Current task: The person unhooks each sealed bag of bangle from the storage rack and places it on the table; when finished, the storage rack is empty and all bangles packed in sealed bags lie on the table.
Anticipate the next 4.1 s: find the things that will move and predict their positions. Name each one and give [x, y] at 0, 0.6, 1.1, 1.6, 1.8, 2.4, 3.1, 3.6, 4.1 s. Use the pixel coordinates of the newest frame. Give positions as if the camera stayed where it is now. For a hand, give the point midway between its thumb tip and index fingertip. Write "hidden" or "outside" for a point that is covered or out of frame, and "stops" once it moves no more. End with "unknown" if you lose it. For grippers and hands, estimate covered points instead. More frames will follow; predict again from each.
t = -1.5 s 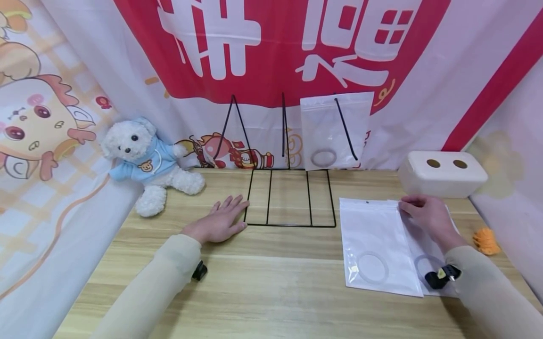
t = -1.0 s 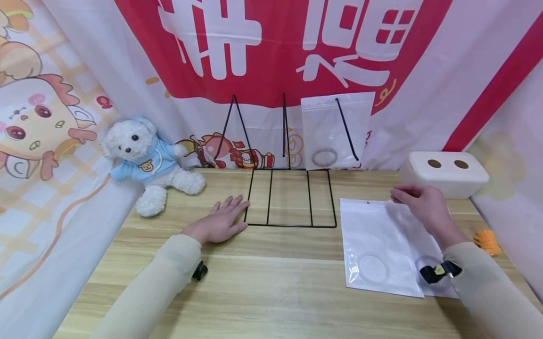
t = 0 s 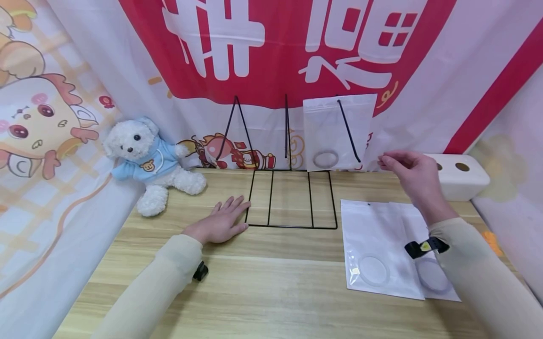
right hand: [377, 154] [373, 128] [372, 110] [367, 105] stops

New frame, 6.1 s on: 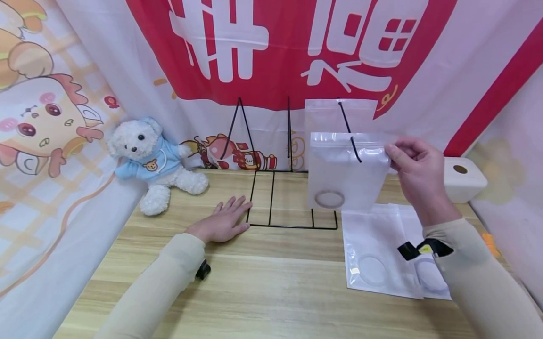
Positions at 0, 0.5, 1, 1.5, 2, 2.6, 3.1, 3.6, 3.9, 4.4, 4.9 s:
clear zip bag with dark brown bangle: [346, 173] [347, 180] [350, 190] [352, 193] [353, 207] [349, 239] [335, 276] [330, 265] [327, 265] [328, 278] [326, 283]
right hand: [385, 141] [387, 150] [392, 159] [396, 166] [397, 183] [392, 219] [379, 251] [366, 228] [354, 226] [346, 231] [346, 237]

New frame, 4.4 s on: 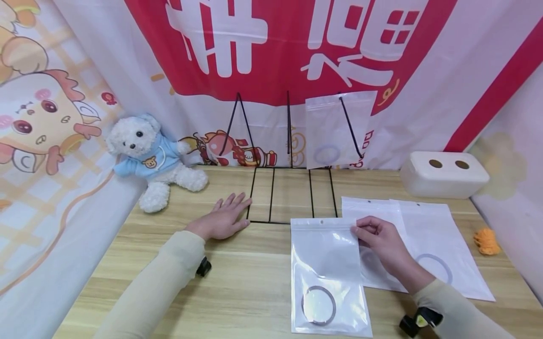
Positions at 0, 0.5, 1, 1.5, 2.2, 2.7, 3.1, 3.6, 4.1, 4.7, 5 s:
right hand: [347, 227] [346, 233] [346, 238] [347, 236] [356, 198] [369, 149] [373, 117] [374, 97] [371, 98] [368, 101] [368, 103]

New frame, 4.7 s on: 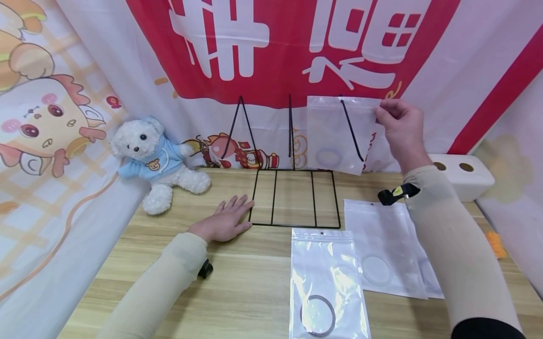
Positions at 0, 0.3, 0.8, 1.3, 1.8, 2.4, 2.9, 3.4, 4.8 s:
clear zip bag with lavender bangle: [340, 136] [340, 137] [341, 142] [343, 151] [347, 161] [350, 173] [351, 179] [356, 189] [346, 217]
right hand: [370, 104] [370, 105] [373, 110] [378, 118] [384, 128] [390, 137] [394, 144] [400, 152] [393, 187]

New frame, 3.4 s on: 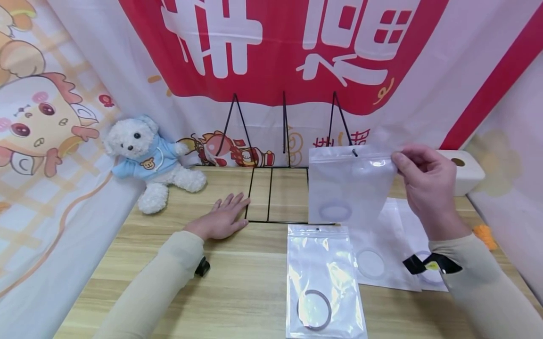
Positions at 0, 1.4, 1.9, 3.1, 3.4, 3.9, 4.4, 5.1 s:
clear zip bag with lavender bangle: [350, 186] [340, 213] [312, 236] [270, 268] [272, 267] [270, 276] stops
right hand: [392, 148] [386, 182] [355, 207] [303, 227] [303, 221] [299, 230] [297, 231] [296, 234]

